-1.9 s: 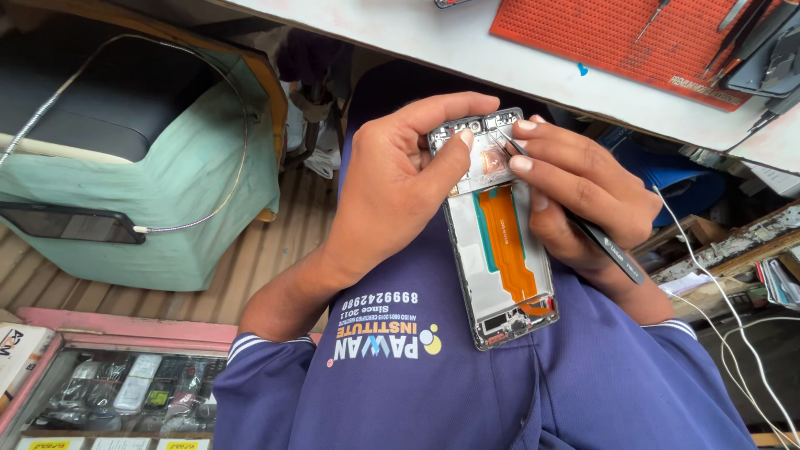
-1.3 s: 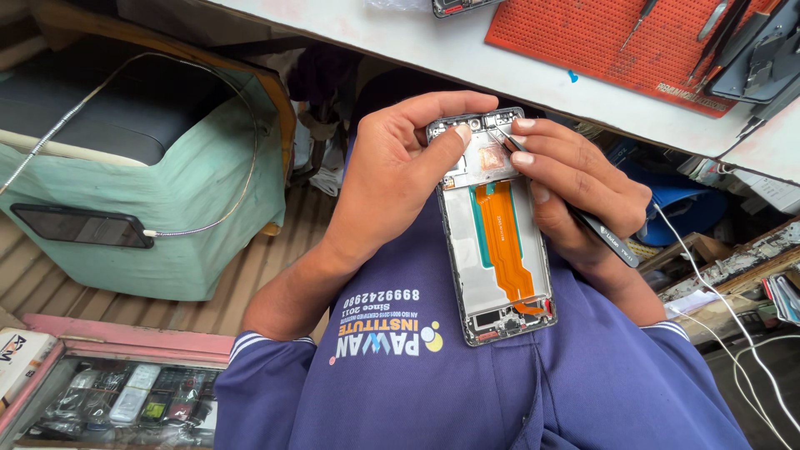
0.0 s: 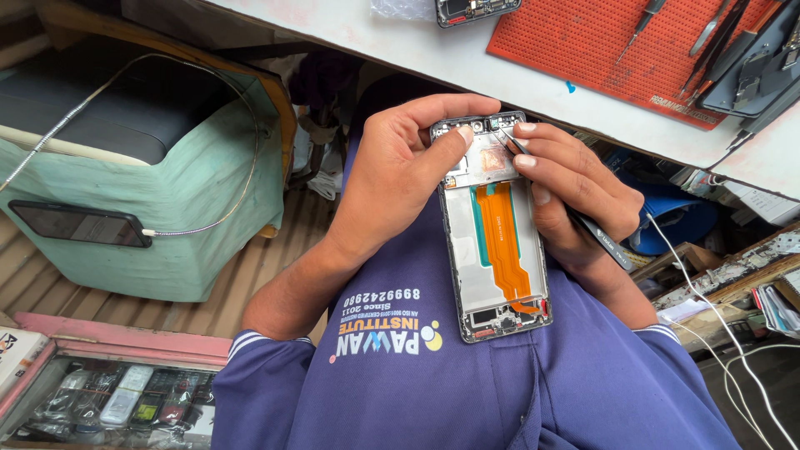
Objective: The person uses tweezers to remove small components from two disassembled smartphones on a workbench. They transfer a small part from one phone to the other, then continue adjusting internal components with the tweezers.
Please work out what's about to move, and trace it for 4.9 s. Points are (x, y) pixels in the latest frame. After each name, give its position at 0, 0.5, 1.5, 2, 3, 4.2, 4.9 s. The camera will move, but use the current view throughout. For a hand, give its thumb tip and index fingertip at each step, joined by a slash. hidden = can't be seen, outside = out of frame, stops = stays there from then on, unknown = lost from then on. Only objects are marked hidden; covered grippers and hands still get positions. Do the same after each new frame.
phone frame with orange flex cable: (492, 228) (484, 235) (464, 236) (483, 251) (499, 251) (529, 286) (537, 319)
black tweezers: (566, 205) (567, 207) (578, 208) (576, 205) (614, 212) outside outside
small square phone component: (494, 124) (489, 125) (499, 136) (499, 136) hidden hidden (656, 206)
left hand: (467, 137)/(496, 109) (453, 143)/(486, 112) (469, 129)/(493, 114) (494, 145)/(525, 131) (544, 163)/(563, 134) (622, 225)/(632, 197) (583, 260)/(620, 248)
right hand: (532, 178)/(522, 157) (525, 190)/(515, 164) (555, 199)/(540, 171) (564, 222)/(561, 195) (679, 237)/(684, 196) (622, 227)/(669, 212) (700, 254)/(711, 245)

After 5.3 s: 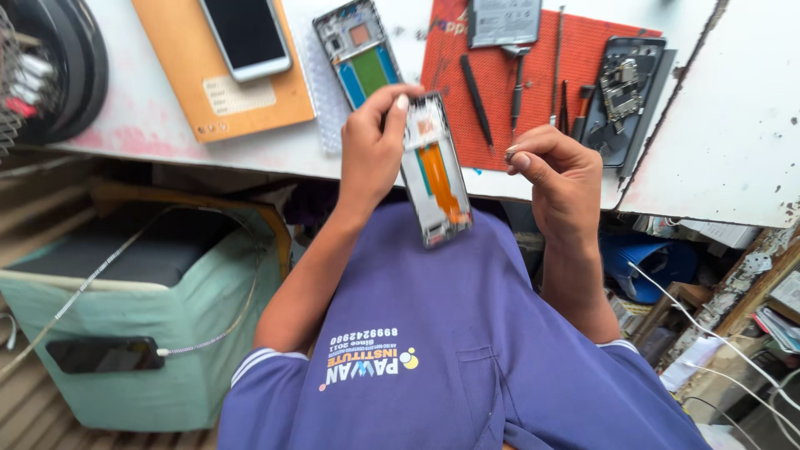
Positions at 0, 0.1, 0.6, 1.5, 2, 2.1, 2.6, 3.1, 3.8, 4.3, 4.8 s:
phone frame with orange flex cable: (432, 169) (450, 124) (469, 80) (478, 74) (461, 73) stops
phone frame with blue and green film: (359, 65) (359, 65) (359, 65) (359, 65) (359, 65) (359, 65) (364, 54) (387, 166) (414, 201) (429, 253) (435, 261)
black tweezers: (476, 101) (476, 101) (476, 101) (476, 101) (476, 101) (476, 101) (476, 101) (476, 101) (531, 88) (551, 211) (540, 221)
small square phone component: (509, 156) (557, 150) (612, 118) (628, 101) (630, 93) (608, 91) (521, 67) (489, 54) (479, 63) stops
left hand: (404, 100)/(423, 91) (434, 45)/(450, 34) outside outside outside outside outside (354, 66)/(366, 34) (397, 90)/(416, 55) (418, 157)/(438, 130) (416, 171)/(431, 139)
right hand: (519, 159)/(519, 152) (570, 151)/(570, 144) (630, 115)/(630, 108) (647, 98)/(643, 94) (644, 94)/(640, 91) (620, 88)/(623, 87) (531, 71)/(538, 59) (503, 54)/(506, 39) (542, 97)/(558, 39) (484, 170)/(502, 146) (471, 183)/(495, 156)

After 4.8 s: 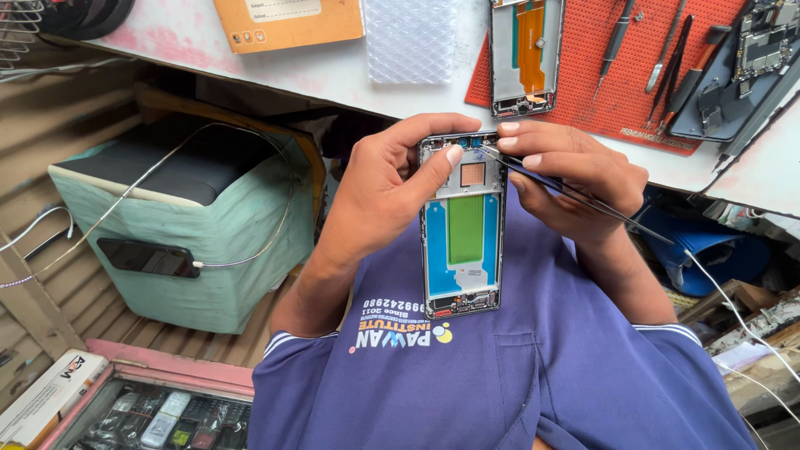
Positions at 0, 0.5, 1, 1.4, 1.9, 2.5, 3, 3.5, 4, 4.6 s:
black tweezers: (578, 196) (591, 198) (593, 191) (587, 192) (595, 190) (596, 188) (600, 188) (605, 178) (595, 181) (596, 189)
right hand: (504, 173)/(530, 154) (516, 166)/(529, 157) (515, 166)/(524, 153) (508, 170)/(520, 156) (522, 169)/(535, 156) (521, 170)/(532, 154) (520, 170)/(534, 154) (521, 160)/(538, 138) (512, 172)/(529, 145) (512, 174)/(531, 150)

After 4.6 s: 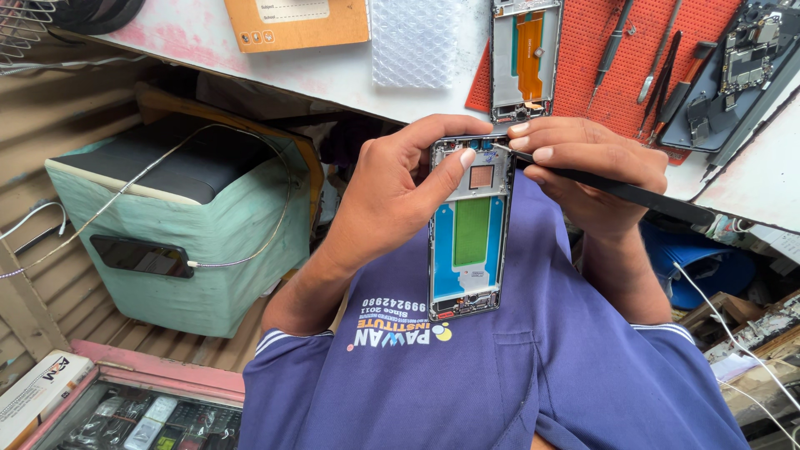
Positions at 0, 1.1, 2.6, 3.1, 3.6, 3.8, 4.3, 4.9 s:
right hand: (524, 171)/(542, 149) (519, 170)/(532, 149) (523, 167)/(543, 145) (524, 168)/(543, 147) (524, 170)/(543, 148) (524, 169)/(543, 146) (517, 175)/(538, 145) (521, 195)/(543, 150)

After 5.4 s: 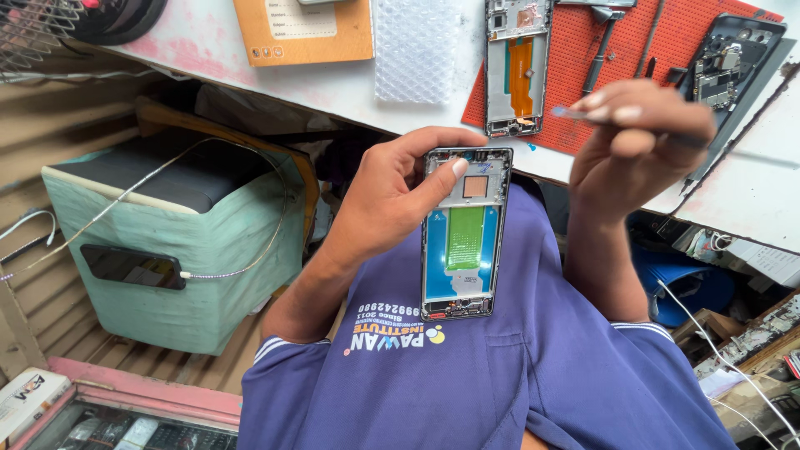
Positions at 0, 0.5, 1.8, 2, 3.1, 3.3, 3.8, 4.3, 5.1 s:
phone frame with orange flex cable: (516, 65) (516, 65) (516, 65) (516, 65) (516, 65) (510, 57) (513, 89) (474, 226) (475, 244)
phone frame with blue and green film: (464, 233) (450, 234) (412, 215) (409, 160) (392, 28) stops
black tweezers: (638, 125) (670, 40) (639, 21) (638, 37) (682, 13) (652, 17) (723, 4) outside outside
left hand: (462, 168)/(481, 143) (455, 165)/(481, 133) (429, 134)/(438, 103) (410, 70)/(419, 41) outside outside outside (598, 25)/(621, 13) (587, 111)/(613, 93)
right hand: (621, 152)/(627, 115) (623, 54)/(683, 14) (570, 62)/(582, 41) (606, 56)/(621, 35) (632, 23)/(651, 7) (614, 7)/outside outside (761, 66)/outside (726, 155)/(783, 129)

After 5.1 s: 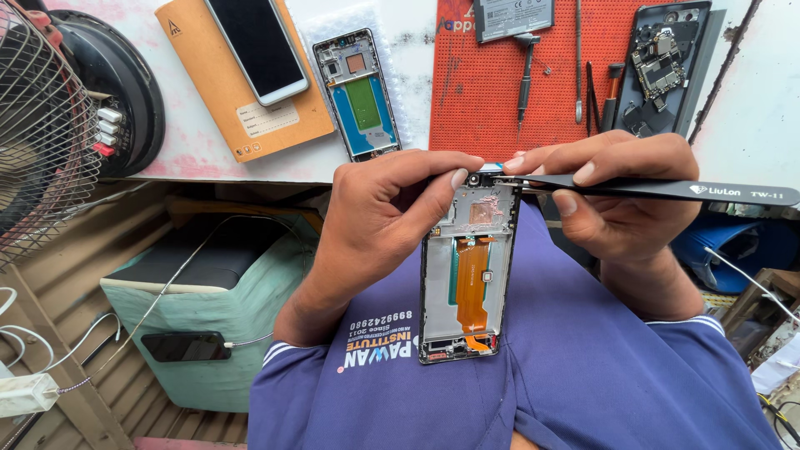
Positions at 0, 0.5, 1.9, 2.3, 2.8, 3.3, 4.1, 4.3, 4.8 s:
black tweezers: (648, 188) (645, 197) (642, 193) (632, 207) (639, 204) (605, 229) (609, 209) (619, 204) (634, 201)
right hand: (563, 189)/(595, 163) (556, 194)/(592, 166) (561, 194)/(590, 163) (561, 205)/(597, 179) (562, 198)/(603, 172) (547, 224)/(596, 206) (563, 206)/(610, 186) (571, 203)/(609, 177) (578, 203)/(591, 178)

